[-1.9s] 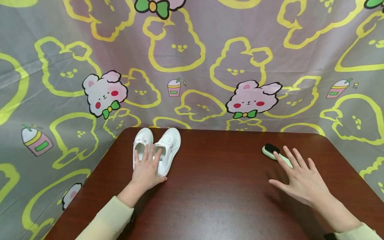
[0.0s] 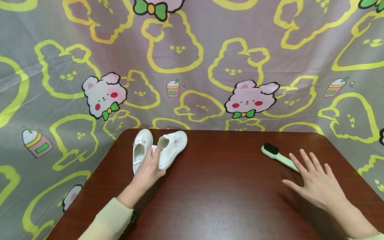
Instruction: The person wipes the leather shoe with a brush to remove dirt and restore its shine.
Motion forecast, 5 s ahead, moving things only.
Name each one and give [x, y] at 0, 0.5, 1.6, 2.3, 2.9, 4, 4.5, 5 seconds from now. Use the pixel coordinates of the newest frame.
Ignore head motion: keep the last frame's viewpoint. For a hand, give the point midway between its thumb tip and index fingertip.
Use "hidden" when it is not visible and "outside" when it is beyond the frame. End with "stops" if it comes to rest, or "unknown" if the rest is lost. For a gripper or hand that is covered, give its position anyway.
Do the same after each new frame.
white lace-up shoe: [170, 148] [193, 156] [213, 174] stops
left hand: [162, 160] [178, 165] [187, 178] [186, 174] [183, 176] [184, 171] stops

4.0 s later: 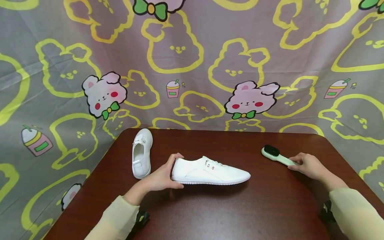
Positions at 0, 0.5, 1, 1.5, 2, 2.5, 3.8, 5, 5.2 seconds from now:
light green shoe brush: [281, 158] [283, 154] [280, 153] [279, 147] [265, 144] [255, 150] [203, 166] [193, 172] [201, 161]
right hand: [289, 165] [291, 161] [288, 158] [285, 156] [269, 150] [258, 153] [209, 169] [198, 173] [203, 164]

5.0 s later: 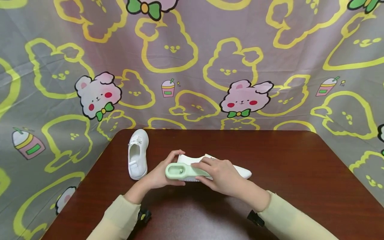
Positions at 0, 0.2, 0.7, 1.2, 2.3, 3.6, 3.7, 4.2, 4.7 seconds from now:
light green shoe brush: [190, 171] [197, 160] [198, 167] [197, 177] [211, 165] [210, 176] [213, 171] [213, 177] [224, 159]
right hand: [194, 172] [200, 163] [203, 169] [203, 178] [214, 167] [215, 177] [217, 173] [218, 178] [227, 163]

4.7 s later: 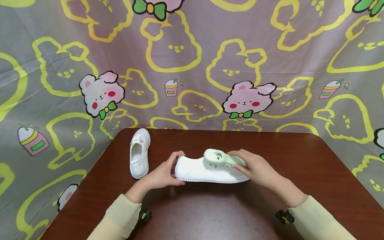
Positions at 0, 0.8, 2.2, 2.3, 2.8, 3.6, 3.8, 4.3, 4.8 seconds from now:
light green shoe brush: [226, 159] [230, 157] [225, 169] [228, 164] [218, 180] [227, 176] [238, 165] [229, 179] [239, 167]
right hand: [229, 164] [233, 161] [229, 170] [232, 166] [224, 180] [233, 176] [242, 167] [236, 180] [244, 170]

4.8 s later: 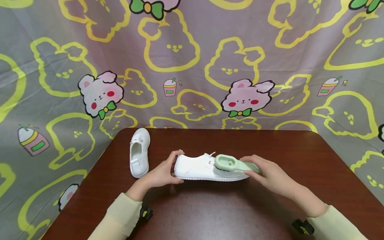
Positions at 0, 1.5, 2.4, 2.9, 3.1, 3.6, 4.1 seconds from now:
light green shoe brush: [238, 165] [244, 181] [250, 175] [260, 171] [261, 176] [263, 170] [262, 169]
right hand: [243, 168] [251, 184] [255, 178] [266, 175] [266, 179] [268, 175] [268, 174]

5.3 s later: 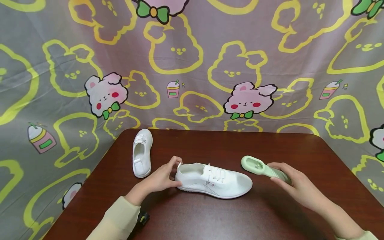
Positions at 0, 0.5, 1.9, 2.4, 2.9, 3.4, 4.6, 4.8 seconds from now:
light green shoe brush: [264, 169] [263, 169] [269, 179] [257, 189] [271, 179] [248, 192] [261, 177] [266, 172]
right hand: [270, 174] [269, 174] [274, 179] [260, 191] [272, 182] [250, 194] [263, 180] [267, 175]

